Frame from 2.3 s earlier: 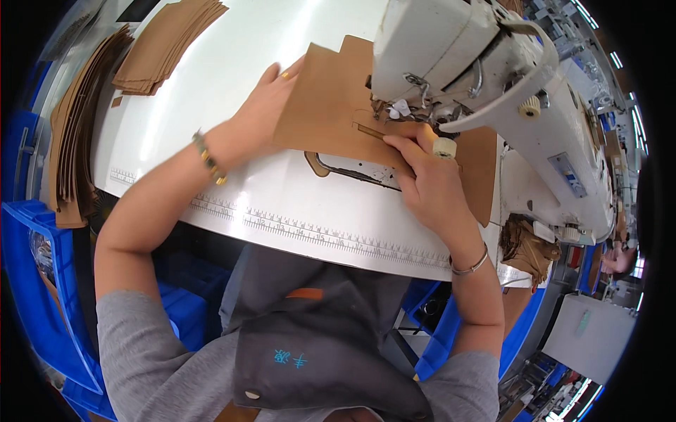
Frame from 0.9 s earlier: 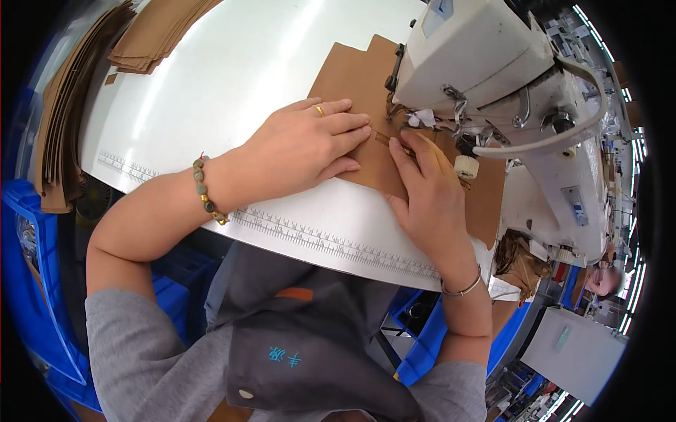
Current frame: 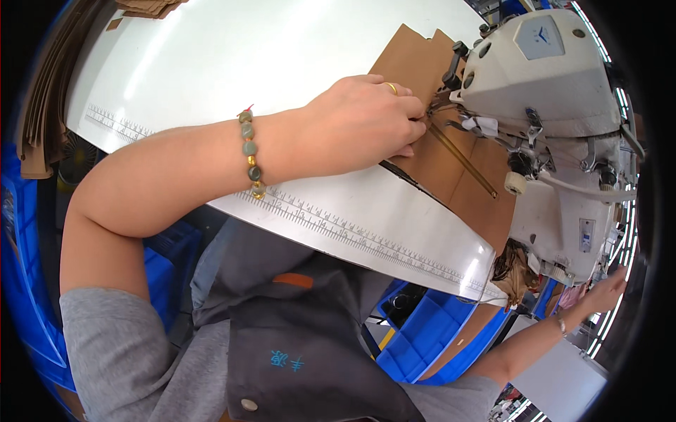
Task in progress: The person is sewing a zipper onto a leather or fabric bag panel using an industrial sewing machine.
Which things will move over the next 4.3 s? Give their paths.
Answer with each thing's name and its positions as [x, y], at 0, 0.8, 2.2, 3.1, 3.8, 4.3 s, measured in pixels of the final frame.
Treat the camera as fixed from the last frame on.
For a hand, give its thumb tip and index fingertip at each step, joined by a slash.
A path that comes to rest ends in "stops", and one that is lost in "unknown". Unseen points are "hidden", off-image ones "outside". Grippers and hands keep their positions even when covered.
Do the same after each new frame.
left hand: [401, 150]/[413, 126] [405, 151]/[409, 132] [393, 147]/[413, 123] [394, 147]/[411, 120] [396, 141]/[408, 116] [396, 138]/[405, 115]
right hand: [618, 267]/[615, 265] [591, 278]/[586, 277] [411, 152]/[428, 135] [406, 150]/[428, 142] [408, 146]/[425, 139] [412, 144]/[419, 143]

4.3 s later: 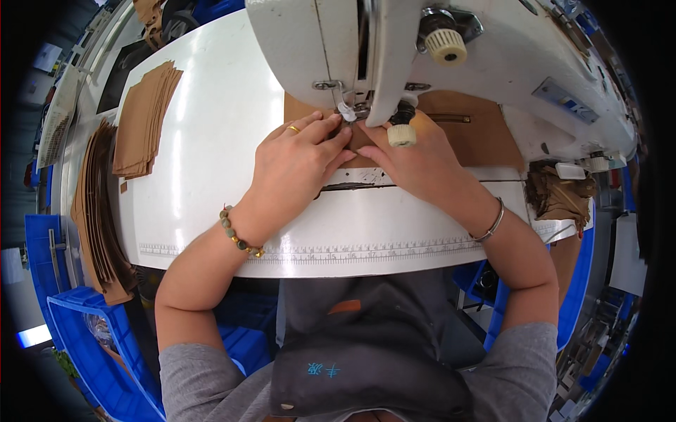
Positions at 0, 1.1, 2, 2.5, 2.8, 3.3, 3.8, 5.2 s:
brown bag panel with gold zipper: [401, 122] [390, 198] [388, 195] [388, 194] [388, 192] [392, 188] [390, 195] [415, 173]
left hand: [346, 156]/[342, 133] [349, 192]/[340, 140] [348, 195]/[339, 137] [349, 200]/[347, 141] [350, 198]/[348, 140] [351, 188]/[343, 133] [298, 220]/[293, 212] [367, 271]/[361, 263]
right hand: [364, 151]/[372, 144] [368, 196]/[365, 139] [368, 210]/[370, 145] [367, 213]/[367, 144] [367, 211]/[367, 141] [373, 291]/[362, 236] [407, 290]/[381, 257] [460, 221]/[454, 205]

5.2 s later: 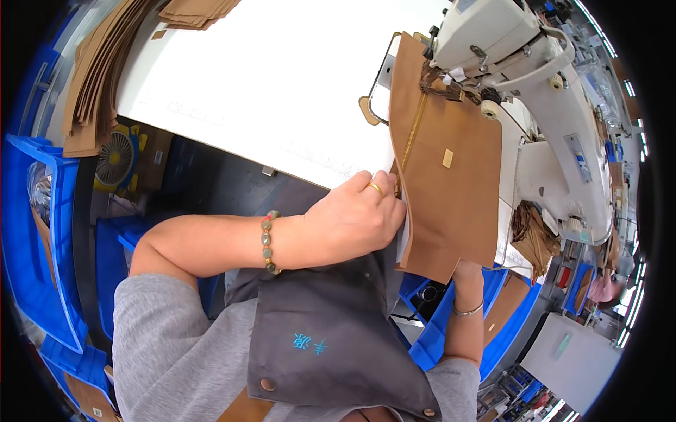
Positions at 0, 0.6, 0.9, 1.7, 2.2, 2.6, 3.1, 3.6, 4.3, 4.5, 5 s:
brown bag panel with gold zipper: [439, 158] [434, 159] [429, 160] [424, 157] [426, 159] [424, 157] [431, 140] [435, 121] [439, 121] [439, 121] [441, 110]
left hand: [377, 215]/[376, 204] [360, 216]/[377, 196] [353, 221]/[378, 201] [345, 159]/[365, 139] [368, 198]/[395, 141] [368, 202]/[398, 143] [378, 177]/[404, 122] [391, 143]/[412, 93] [382, 169]/[400, 120] [381, 171]/[404, 123] [388, 149]/[406, 107]
right hand: [448, 219]/[445, 205] [460, 168]/[464, 149] [517, 168]/[522, 156] [369, 228]/[382, 194] [393, 191]/[415, 153] [388, 207]/[406, 153] [396, 183]/[415, 134] [401, 151]/[422, 107] [404, 164]/[418, 138] [404, 163]/[417, 138] [408, 149]/[419, 121]

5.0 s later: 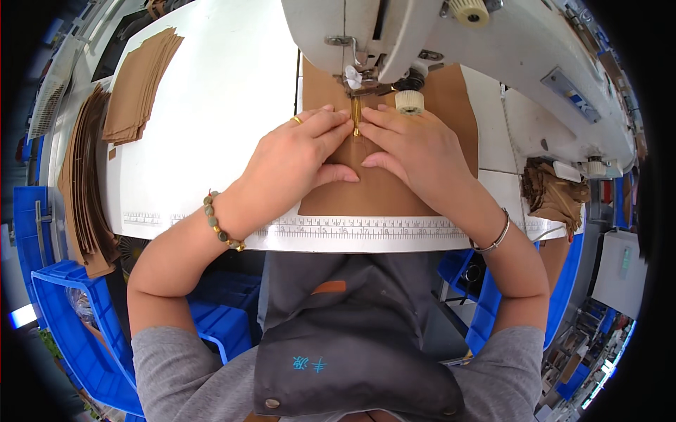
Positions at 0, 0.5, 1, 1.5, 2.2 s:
brown bag panel with gold zipper: [387, 105] [384, 95] [382, 92] [382, 93] [383, 87]
left hand: [346, 177]/[346, 123] [351, 156]/[346, 112] [352, 159]/[347, 111] [351, 173]/[347, 118] [355, 157]/[346, 104]
right hand: [368, 166]/[367, 131] [370, 141]/[366, 106] [375, 138]/[367, 109] [368, 156]/[362, 115] [369, 139]/[366, 106]

